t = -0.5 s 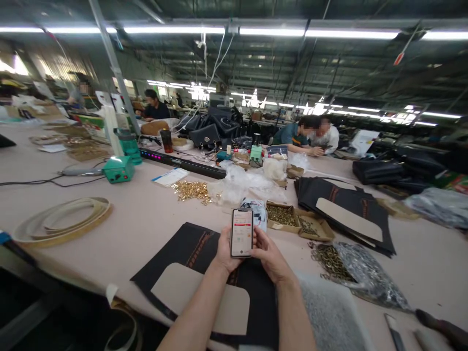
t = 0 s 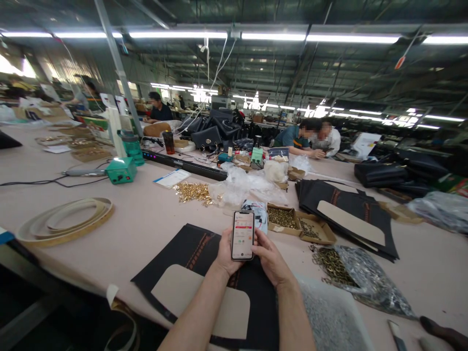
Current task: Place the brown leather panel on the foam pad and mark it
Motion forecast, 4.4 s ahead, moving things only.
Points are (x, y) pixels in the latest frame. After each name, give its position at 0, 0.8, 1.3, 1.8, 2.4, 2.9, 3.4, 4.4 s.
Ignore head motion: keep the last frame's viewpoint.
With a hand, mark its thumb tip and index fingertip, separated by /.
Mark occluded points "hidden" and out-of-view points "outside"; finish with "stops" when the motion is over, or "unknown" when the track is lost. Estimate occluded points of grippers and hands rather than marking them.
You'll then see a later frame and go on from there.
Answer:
right hand: (252, 248)/(251, 228) (258, 233)/(252, 226) (262, 231)/(253, 226) (254, 236)/(251, 226) (244, 246)/(250, 225) (245, 241)/(249, 227) (242, 244)/(249, 225) (254, 232)/(250, 227)

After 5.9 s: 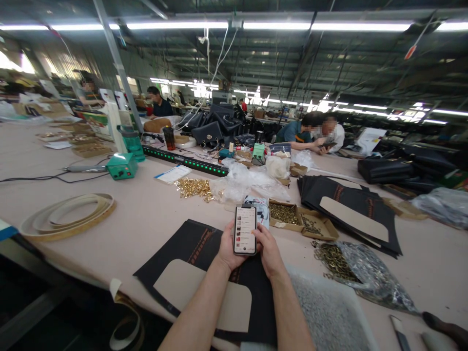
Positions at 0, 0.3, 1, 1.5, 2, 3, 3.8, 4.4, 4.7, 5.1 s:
right hand: (254, 230)/(250, 223) (253, 233)/(251, 222) (248, 240)/(251, 223) (247, 235)/(250, 223) (248, 235)/(250, 223) unknown

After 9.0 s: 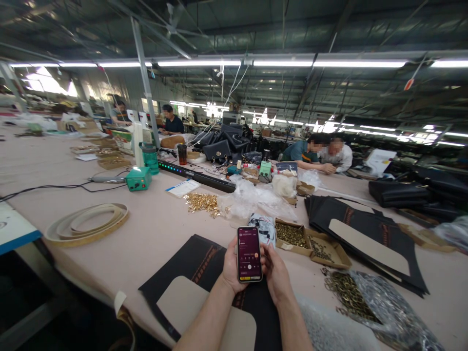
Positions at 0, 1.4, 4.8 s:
smartphone: (249, 254) (248, 251) (167, 178)
left hand: (239, 237)/(261, 244) (238, 235)/(259, 239) (172, 177)/(166, 177)
right hand: (269, 244)/(258, 246) (253, 253)/(259, 236) unknown

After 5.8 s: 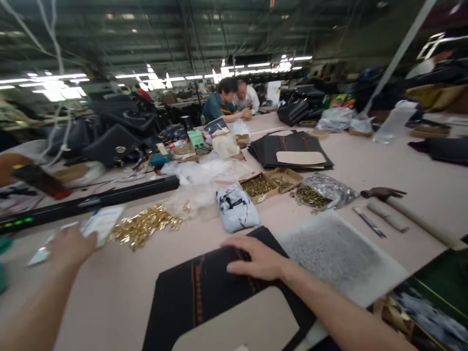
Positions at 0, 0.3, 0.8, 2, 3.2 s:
smartphone: (51, 245) (25, 264) stops
bunch of brown leather panels with gold ornament: (223, 304) (232, 329) (234, 345) outside outside
left hand: (121, 221)/(112, 217) (101, 230)/(83, 216) outside (278, 349)/(267, 347) (233, 348)/(235, 317)
right hand: (225, 275)/(217, 249) (283, 216)/(272, 212) outside/(306, 323) (379, 249)/(344, 226) (248, 307)/(247, 310)

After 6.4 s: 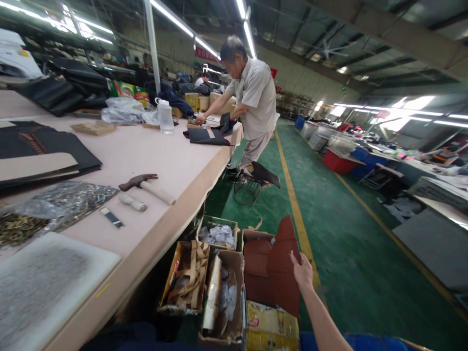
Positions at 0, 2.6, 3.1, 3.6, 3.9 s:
brown leather panel with black backing: (37, 153) (15, 167) (17, 166) (6, 135) (31, 206)

